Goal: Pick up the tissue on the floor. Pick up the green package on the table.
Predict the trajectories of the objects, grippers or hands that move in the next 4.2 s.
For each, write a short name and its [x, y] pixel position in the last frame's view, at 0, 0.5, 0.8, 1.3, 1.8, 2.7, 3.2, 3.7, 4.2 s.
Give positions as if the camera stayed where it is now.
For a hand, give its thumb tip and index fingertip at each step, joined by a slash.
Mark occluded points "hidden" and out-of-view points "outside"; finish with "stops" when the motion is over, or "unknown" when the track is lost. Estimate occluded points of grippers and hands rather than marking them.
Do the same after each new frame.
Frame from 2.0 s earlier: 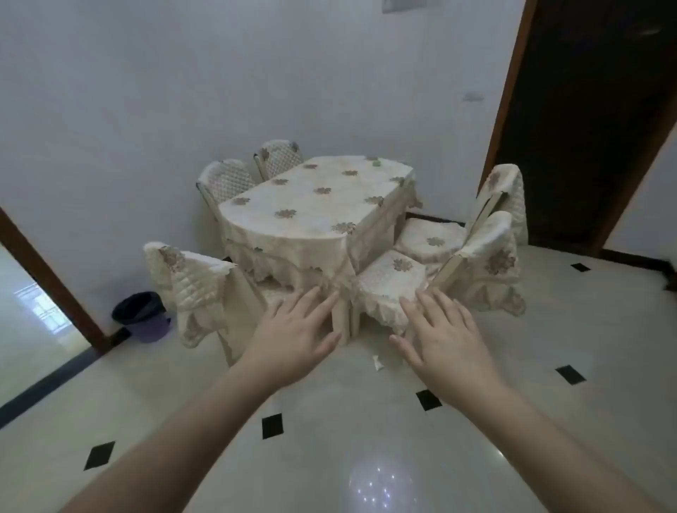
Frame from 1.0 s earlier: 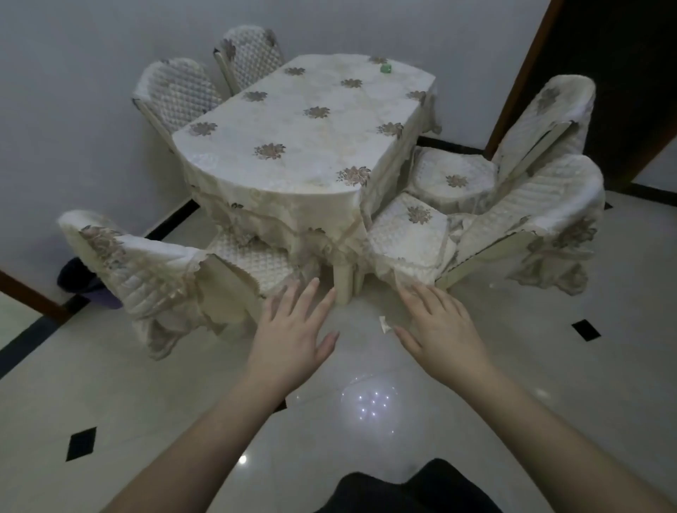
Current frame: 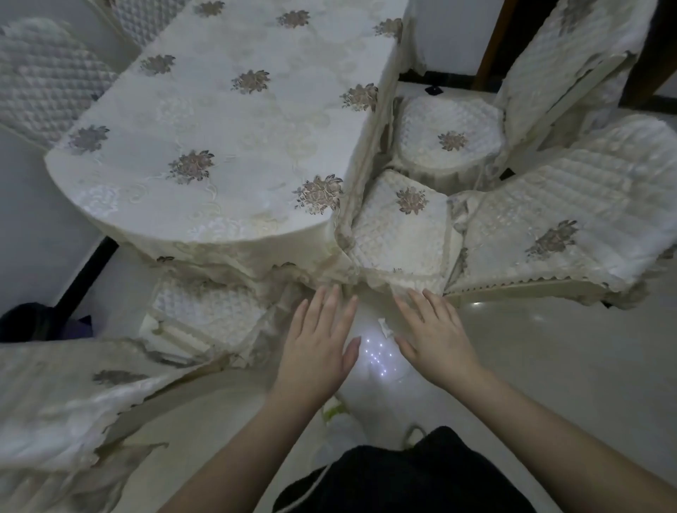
white tissue: [385, 328] [385, 328] [385, 328] [385, 328] [385, 328] [379, 282] [390, 243] [363, 199] [321, 179]
left hand: [355, 336]/[348, 300] [376, 321]/[376, 297] [382, 329]/[380, 306] [377, 336]/[375, 315] [373, 341]/[372, 319] [367, 313]/[365, 294] [360, 272]/[352, 249] [291, 220]/[278, 189] [275, 221]/[264, 204]
right hand: [399, 337]/[402, 301] [394, 317]/[396, 294] [402, 340]/[397, 323] [390, 331]/[387, 319] [382, 341]/[382, 331] [396, 297]/[390, 292] [405, 251]/[402, 235] [361, 211]/[363, 219] [325, 186]/[313, 178]

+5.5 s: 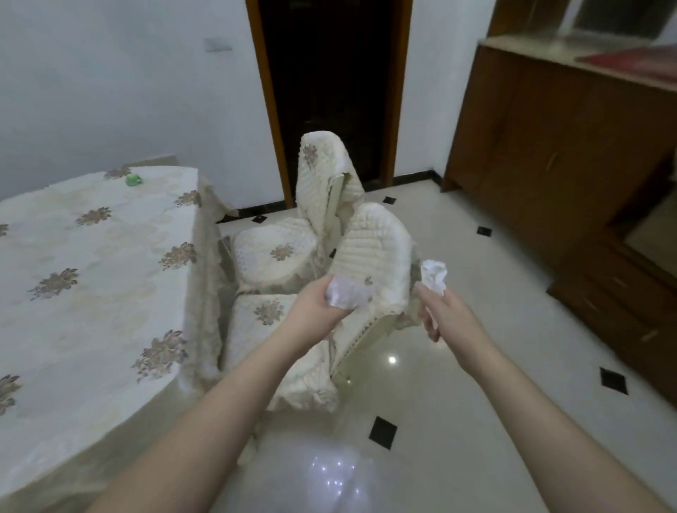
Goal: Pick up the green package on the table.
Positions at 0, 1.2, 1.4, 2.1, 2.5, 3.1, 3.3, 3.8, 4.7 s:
white tissue: [433, 277] [544, 240] [550, 222] [519, 174] [469, 145] [434, 113] [424, 106] [373, 97] [314, 88]
clear crumpled plastic wrapper: [347, 293] [484, 213] [495, 200] [485, 156] [437, 121] [406, 106] [396, 106] [351, 102] [301, 91]
left hand: [359, 297]/[354, 292] [494, 210]/[491, 215] [497, 205]/[504, 189] [490, 165]/[491, 155] [448, 113]/[441, 126] [410, 98]/[415, 105] [399, 99]/[398, 99] [355, 97]/[357, 100] [300, 94]/[299, 91]
right hand: [415, 286]/[424, 309] [540, 207]/[543, 223] [549, 199]/[540, 202] [515, 155]/[510, 158] [466, 131]/[458, 131] [430, 98]/[425, 98] [418, 92]/[415, 94] [370, 91]/[368, 91] [314, 83]/[309, 81]

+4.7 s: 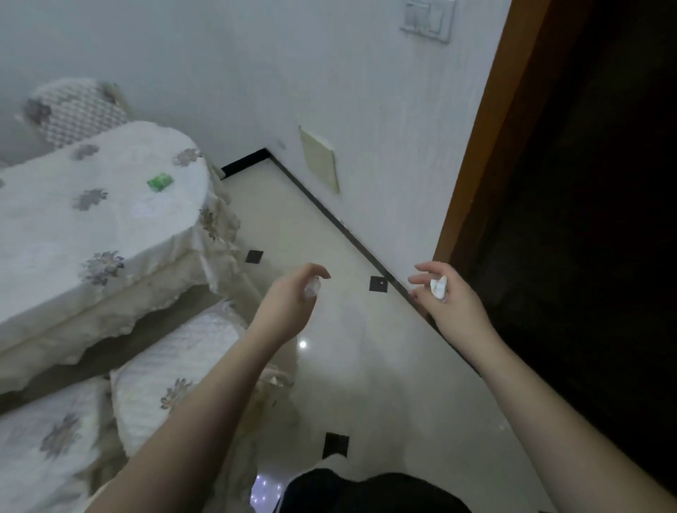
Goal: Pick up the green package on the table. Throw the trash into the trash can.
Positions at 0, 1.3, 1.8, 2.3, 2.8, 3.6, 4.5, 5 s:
white tissue: [439, 288] [233, 130] [175, 141] [158, 170] [165, 185] [119, 173] [200, 243] [203, 369]
clear crumpled plastic wrapper: [312, 288] [180, 173] [146, 175] [132, 185] [128, 187] [137, 199] [280, 279] [312, 387]
small green package: [160, 182] [160, 182] [160, 182] [156, 184] [165, 197] [130, 194] [170, 281] [216, 382]
left hand: [309, 290]/[327, 279] [182, 171]/[174, 157] [146, 173]/[137, 162] [134, 183]/[125, 178] [130, 183]/[122, 183] [137, 195]/[136, 192] [261, 275]/[261, 277] [286, 387]/[290, 378]
right hand: [417, 289]/[415, 270] [224, 135]/[214, 128] [169, 145]/[159, 141] [154, 172]/[147, 170] [167, 184]/[151, 186] [123, 178]/[124, 181] [208, 258]/[211, 243] [177, 384]/[219, 385]

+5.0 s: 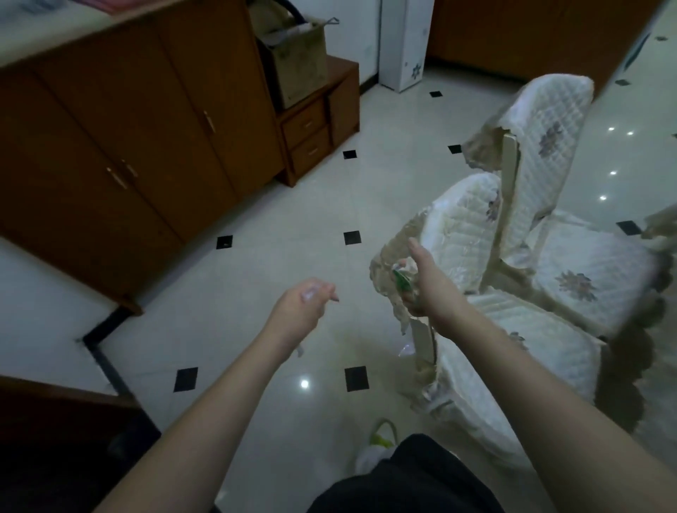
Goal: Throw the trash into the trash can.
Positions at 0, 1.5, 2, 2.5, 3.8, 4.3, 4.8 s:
white tissue: [407, 269] [374, 80] [417, 39] [446, 20] outside outside outside
clear crumpled plastic wrapper: [309, 295] [325, 73] [381, 38] [422, 11] outside outside outside
small green package: [402, 280] [372, 78] [416, 38] [445, 17] outside outside outside
left hand: [330, 285]/[335, 301] [329, 61]/[335, 63] [386, 33]/[389, 35] [422, 10]/outside outside outside outside
right hand: [409, 240]/[389, 269] [375, 74]/[368, 79] [416, 42]/[413, 37] [445, 17]/[445, 16] outside outside outside

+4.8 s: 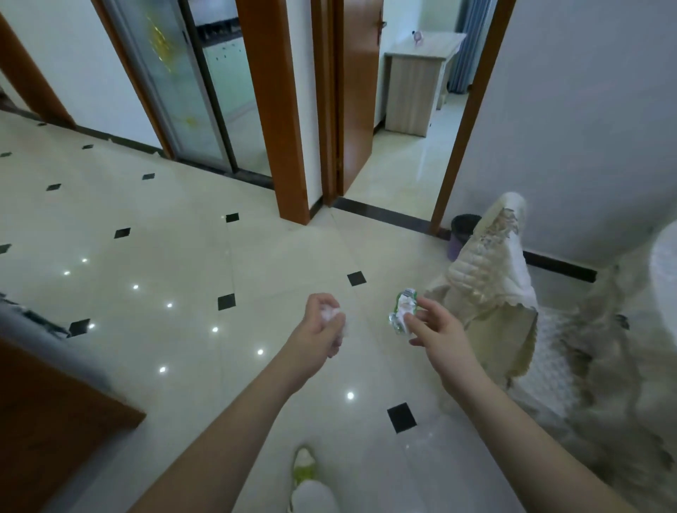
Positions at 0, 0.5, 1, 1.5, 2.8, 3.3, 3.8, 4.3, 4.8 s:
white tissue: [405, 310] [383, 212] [439, 163] [466, 139] [513, 154] [488, 202] [483, 208] [483, 208] hidden
clear crumpled plastic wrapper: [332, 317] [323, 192] [387, 147] [432, 126] [496, 146] [484, 182] [492, 183] [492, 183] hidden
small green package: [402, 311] [380, 210] [437, 162] [464, 137] [517, 151] [487, 199] [486, 206] hidden hidden
left hand: [339, 314]/[338, 309] [327, 199]/[330, 196] [390, 151]/[397, 149] [434, 124]/[442, 127] [493, 153]/[493, 153] [478, 190]/[482, 187] [478, 200]/[478, 199] [486, 183]/[490, 185] [448, 157]/[451, 161]
right hand: [406, 315]/[406, 299] [379, 210]/[383, 203] [437, 162]/[442, 156] [465, 137]/[470, 133] [515, 154]/[517, 155] [486, 202]/[489, 206] [489, 214]/[488, 218] [501, 186]/[504, 192] [513, 147]/[519, 152]

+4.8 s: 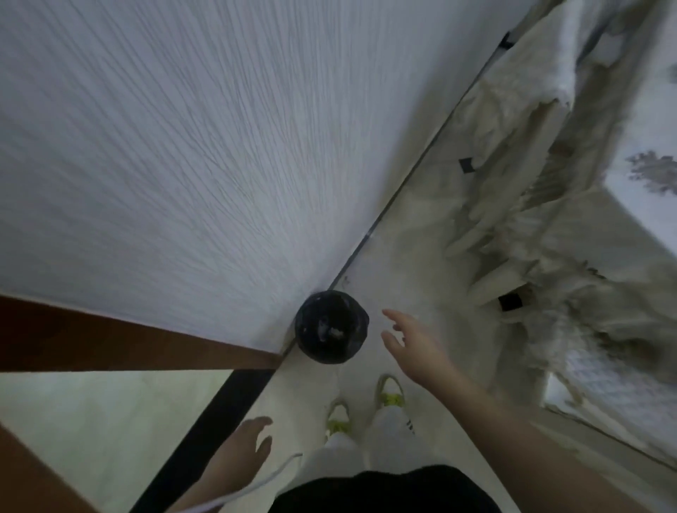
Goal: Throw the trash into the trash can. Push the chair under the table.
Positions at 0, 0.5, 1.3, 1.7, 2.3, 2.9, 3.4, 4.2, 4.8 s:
chair with quilted cream cover: [613, 397] [613, 397] [613, 397] outside [652, 491] [618, 466] [632, 433] [642, 433] [634, 428]
left hand: [272, 432]/[274, 413] [360, 384]/[362, 358] outside outside outside outside outside outside outside
right hand: [382, 329]/[384, 309] [453, 390]/[464, 355] outside outside outside outside outside outside outside

